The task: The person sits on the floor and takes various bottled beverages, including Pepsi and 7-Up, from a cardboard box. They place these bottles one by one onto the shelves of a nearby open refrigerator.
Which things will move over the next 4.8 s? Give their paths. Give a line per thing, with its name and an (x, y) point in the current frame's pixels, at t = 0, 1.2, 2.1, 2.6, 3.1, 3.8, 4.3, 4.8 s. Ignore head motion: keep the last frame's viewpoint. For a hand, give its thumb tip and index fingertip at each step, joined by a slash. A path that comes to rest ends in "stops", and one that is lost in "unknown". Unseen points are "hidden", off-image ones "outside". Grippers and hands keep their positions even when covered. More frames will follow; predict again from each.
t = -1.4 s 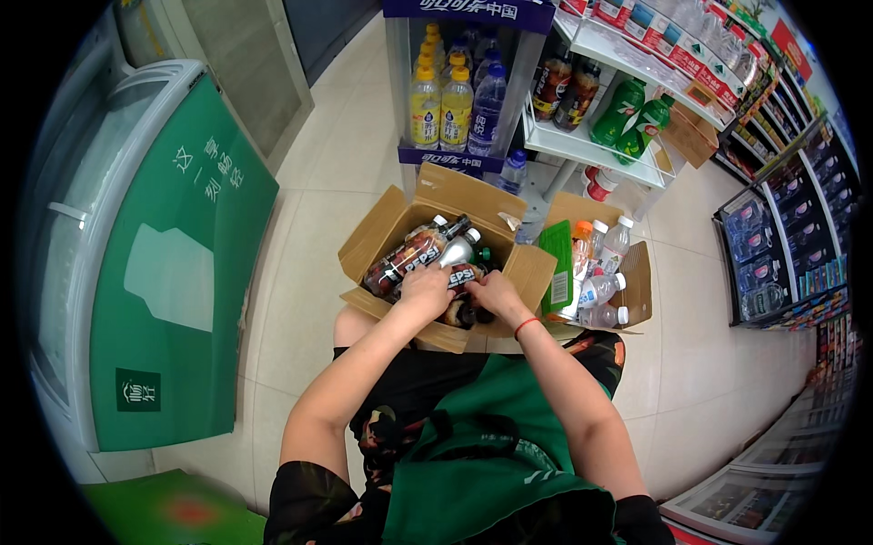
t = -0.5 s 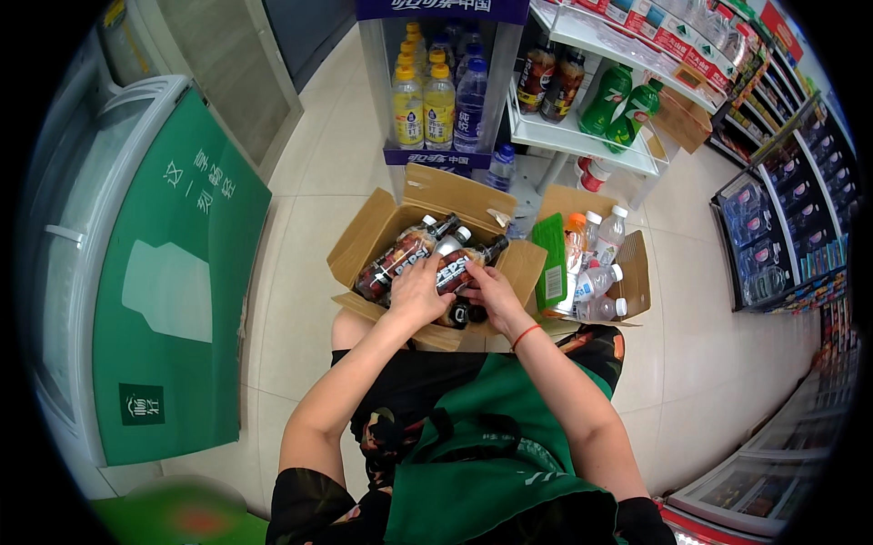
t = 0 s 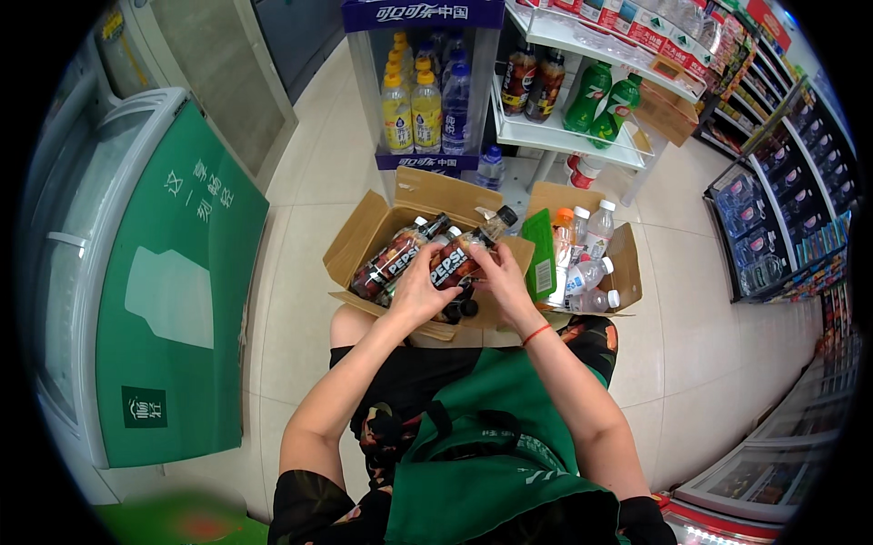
Pepsi bottle with black cap: (462, 256) (438, 255) (438, 318) (431, 309) stops
Pepsi bottle with yellow-banded label: (544, 86) (544, 86) (544, 86) (544, 86) (544, 86) (543, 83) (525, 80) (523, 81)
left hand: (459, 290)/(439, 246) (446, 284)/(428, 241) (460, 287)/(467, 272) (504, 202)/(505, 173) (529, 112)/(509, 97) (524, 104)/(506, 87) (519, 103)/(500, 84) (517, 113)/(498, 94)
right hand: (473, 248)/(479, 244) (454, 284)/(460, 267) (469, 291)/(467, 275) (515, 195)/(513, 189) (545, 107)/(564, 102) (527, 110)/(551, 104) (516, 113)/(531, 94) (515, 120)/(534, 98)

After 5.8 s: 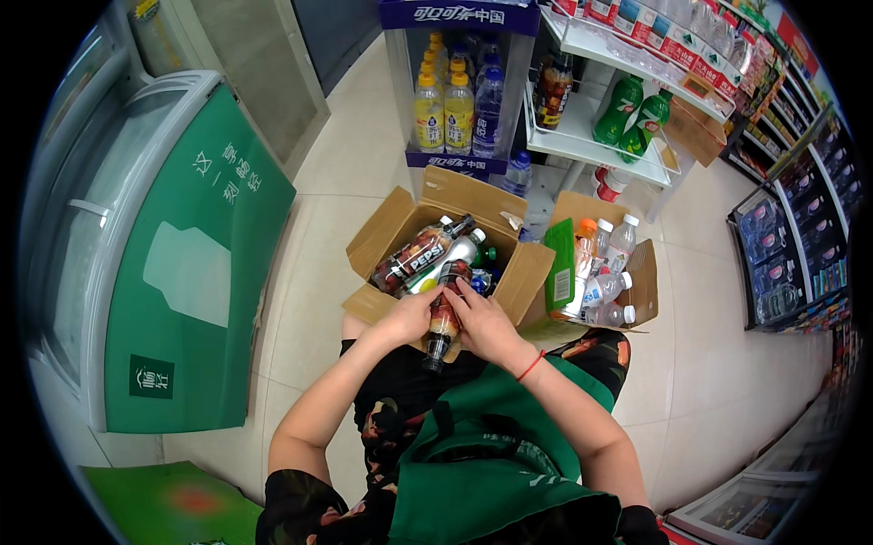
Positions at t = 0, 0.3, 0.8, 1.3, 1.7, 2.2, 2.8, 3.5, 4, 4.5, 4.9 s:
Pepsi bottle with black cap: (445, 312) (449, 306) (470, 293) (491, 285) (488, 285) (489, 278) (491, 278) (501, 261) (583, 180) (607, 113) (598, 102)
left hand: (431, 309)/(442, 286) (430, 298)/(441, 286) (450, 290)/(461, 276) (473, 290)/(482, 265) (474, 295)/(480, 265) (475, 305)/(476, 260) (479, 301)/(480, 256) (493, 284)/(484, 250) (569, 203)/(566, 168) (586, 145)/(588, 107) (586, 132)/(584, 100)
right hand: (461, 329)/(449, 291) (464, 333)/(449, 293) (474, 312)/(488, 268) (486, 302)/(505, 265) (483, 299)/(505, 268) (482, 294)/(501, 257) (485, 289)/(504, 257) (501, 278)/(515, 248) (581, 196)/(600, 169) (605, 126)/(621, 107) (597, 102)/(610, 97)

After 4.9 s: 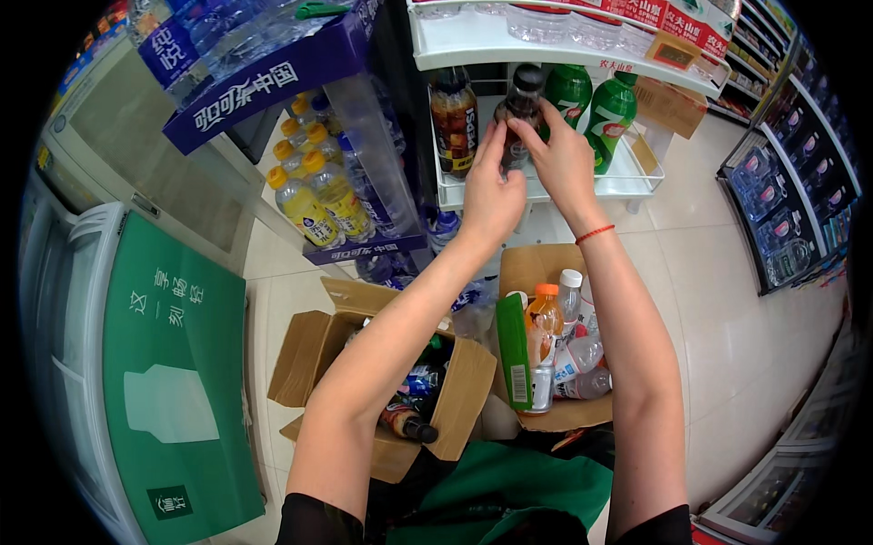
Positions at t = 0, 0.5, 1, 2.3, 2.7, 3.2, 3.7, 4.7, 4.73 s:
Pepsi bottle with black cap: (518, 120) (518, 109) (516, 104) stops
Pepsi bottle with black cap: hidden hidden hidden (348, 374) (359, 363) (361, 367) (443, 319) (526, 118) (523, 115)
left hand: (512, 170)/(500, 120) (517, 171)/(503, 140) (514, 158)/(502, 136) (364, 371)/(365, 343) (368, 377)/(350, 340) (366, 392)/(344, 358) (440, 335)/(417, 296) (512, 154)/(494, 119) (512, 153)/(493, 119)
right hand: (517, 121)/(539, 102) (514, 139)/(540, 122) (516, 140)/(531, 129) (382, 373)/(384, 370) (375, 369)/(377, 368) (371, 379)/(381, 368) (448, 337)/(491, 285) (523, 150)/(553, 118) (522, 149)/(552, 118)

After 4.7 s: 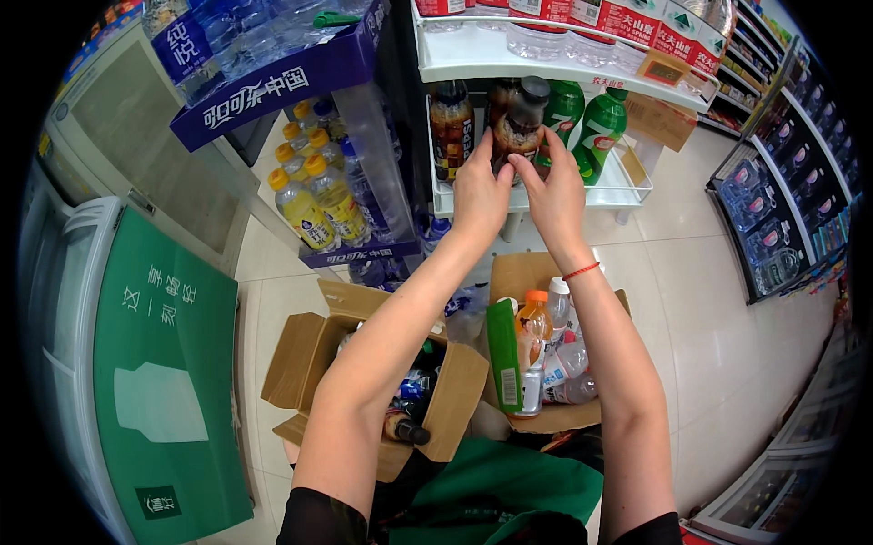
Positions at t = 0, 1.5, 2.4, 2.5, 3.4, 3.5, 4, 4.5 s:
Pepsi bottle with black cap: (518, 128) (496, 122) stops
green 7-Up bottle: (563, 112) (563, 112) (549, 126) (548, 126) (528, 108) (525, 107) (528, 124) (528, 124)
green 7-Up bottle: (599, 135) (599, 135) (593, 135) (593, 134) (563, 128) (558, 127) stops
left hand: (506, 164)/(489, 131) (496, 185)/(483, 158) (547, 184)/(529, 148) (548, 180)/(528, 144) (558, 139)/(521, 123) (563, 141)/(525, 124) (561, 160)/(522, 123) (554, 191)/(531, 160)
right hand: (516, 160)/(545, 131) (489, 160)/(509, 129) (576, 162)/(613, 148) (574, 164)/(605, 148) (543, 163)/(575, 158) (544, 164)/(571, 159) (544, 165)/(567, 152) (540, 191)/(564, 164)

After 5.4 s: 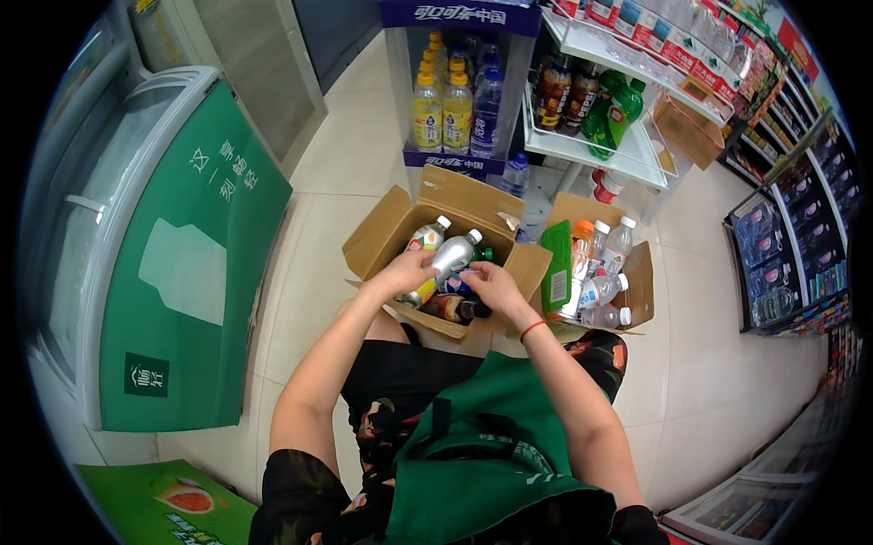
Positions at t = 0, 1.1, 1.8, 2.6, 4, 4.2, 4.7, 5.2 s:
Pepsi bottle with black cap: (453, 308) (453, 308) (453, 308) (450, 308) (598, 140) (600, 123) (598, 107) (594, 101)
left hand: (441, 272)/(438, 253) (460, 267)/(461, 239) (454, 247)/(444, 227) (444, 283)/(458, 253) (585, 163)/(587, 121) (588, 143)/(589, 107) (585, 125)/(581, 92) (581, 123)/(574, 98)
right hand: (460, 276)/(469, 266) (479, 263)/(485, 257) (482, 245)/(477, 251) (464, 320)/(470, 306) (596, 160)/(612, 131) (599, 139)/(615, 116) (596, 119)/(605, 103) (591, 103)/(603, 100)

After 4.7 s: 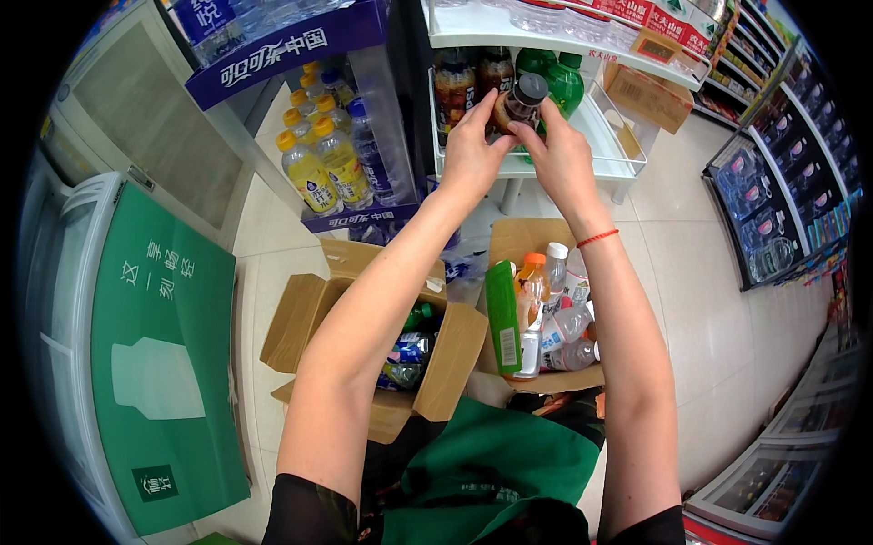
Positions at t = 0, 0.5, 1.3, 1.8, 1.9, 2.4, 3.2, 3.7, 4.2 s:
silver bottle with white cap: hidden hidden hidden hidden hidden (383, 332) (390, 322) (402, 322) (420, 313)
left hand: (507, 136)/(492, 90) (503, 132)/(488, 99) (498, 136)/(493, 104) (464, 201)/(472, 169) (450, 233)/(461, 203) (415, 352)/(420, 333) (392, 349)/(372, 325) (399, 351)/(374, 322) (406, 349)/(389, 316)
right hand: (517, 128)/(528, 100) (511, 103)/(529, 91) (510, 130)/(531, 96) (468, 195)/(478, 167) (452, 229)/(459, 203) (418, 338)/(418, 318) (382, 336)/(397, 329) (401, 338)/(413, 331) (403, 346)/(416, 326)

